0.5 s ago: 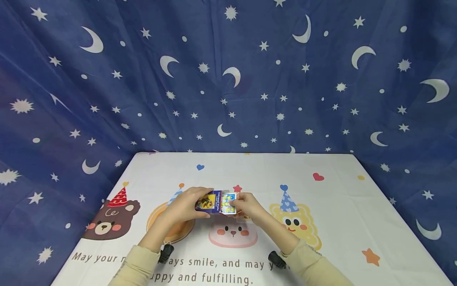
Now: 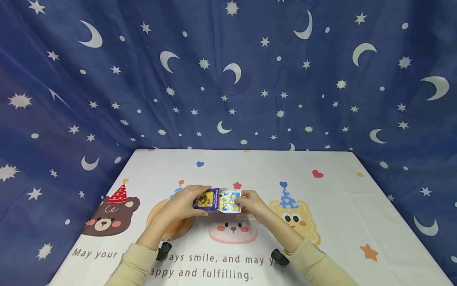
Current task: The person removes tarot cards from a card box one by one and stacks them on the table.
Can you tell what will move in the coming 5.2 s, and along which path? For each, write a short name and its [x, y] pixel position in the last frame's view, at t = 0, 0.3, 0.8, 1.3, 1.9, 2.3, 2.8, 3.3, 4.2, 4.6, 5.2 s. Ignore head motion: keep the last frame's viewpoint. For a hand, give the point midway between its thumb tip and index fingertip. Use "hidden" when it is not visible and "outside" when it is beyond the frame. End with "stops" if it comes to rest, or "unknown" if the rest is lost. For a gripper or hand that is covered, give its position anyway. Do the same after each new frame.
purple tarot card box: [206, 199] [204, 201] [200, 201] [197, 202] [197, 202] [197, 202] [198, 203] [199, 202] [197, 201] hidden hidden
blue tarot card with cups and dark figure: [228, 202] [230, 203] [237, 201] [242, 202] [245, 201] [244, 202] stops
left hand: [209, 200] [206, 201] [202, 201] stops
right hand: [233, 202] [237, 201] [245, 194] [247, 192] [248, 187] [249, 189] [251, 188] [250, 189] [251, 190] stops

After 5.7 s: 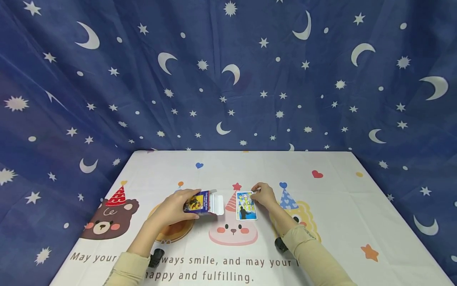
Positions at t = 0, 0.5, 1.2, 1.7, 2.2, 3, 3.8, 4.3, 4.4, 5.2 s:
right hand: [251, 194] [251, 192] [245, 191] [245, 190] [246, 185] [249, 190] stops

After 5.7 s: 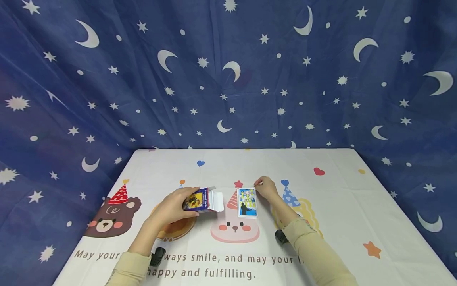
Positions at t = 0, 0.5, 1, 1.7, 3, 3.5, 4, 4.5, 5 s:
purple tarot card box: [196, 199] [197, 200] [196, 201] [198, 201] [206, 197] [208, 195] [210, 194] stops
left hand: [199, 201] [199, 201] [198, 202] [199, 202] [208, 198] [209, 196] [211, 194] stops
right hand: [255, 187] [255, 187] [257, 195] [257, 205] [243, 192] [234, 190] [230, 191] [227, 191] [226, 194]

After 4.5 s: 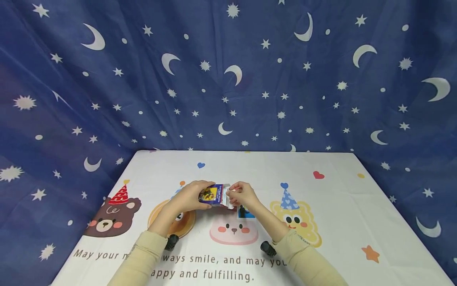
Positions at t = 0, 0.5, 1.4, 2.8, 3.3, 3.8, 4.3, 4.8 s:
purple tarot card box: [212, 195] [212, 195] [210, 195] [202, 194] stops
white tarot card with yellow-orange figure: hidden hidden [225, 196] [233, 193] [237, 195] [242, 200] [250, 205] [248, 204]
left hand: [213, 195] [214, 195] [211, 196] [204, 195] [202, 196] unknown
right hand: [227, 192] [226, 196] [229, 197] [245, 191] [249, 190] stops

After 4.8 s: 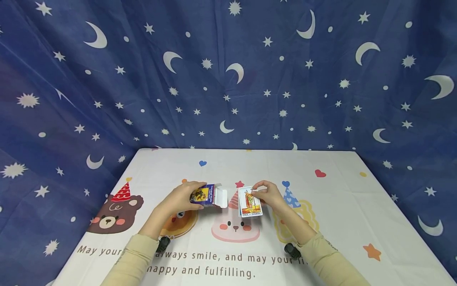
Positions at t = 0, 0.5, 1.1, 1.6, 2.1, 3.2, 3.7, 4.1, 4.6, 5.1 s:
right hand: [252, 190] [252, 195] [253, 189] [251, 190] [252, 192] [251, 196] [252, 194] [258, 199] [257, 199] [255, 187]

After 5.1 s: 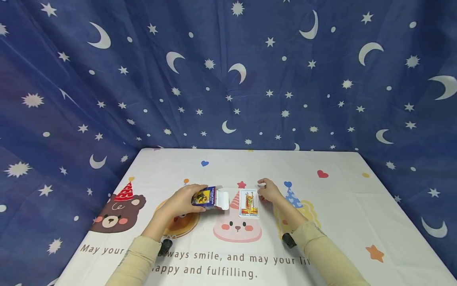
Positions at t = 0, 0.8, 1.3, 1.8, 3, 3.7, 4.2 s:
right hand: [257, 187] [251, 188] [235, 206] [257, 193] [259, 203] [248, 191] [234, 196]

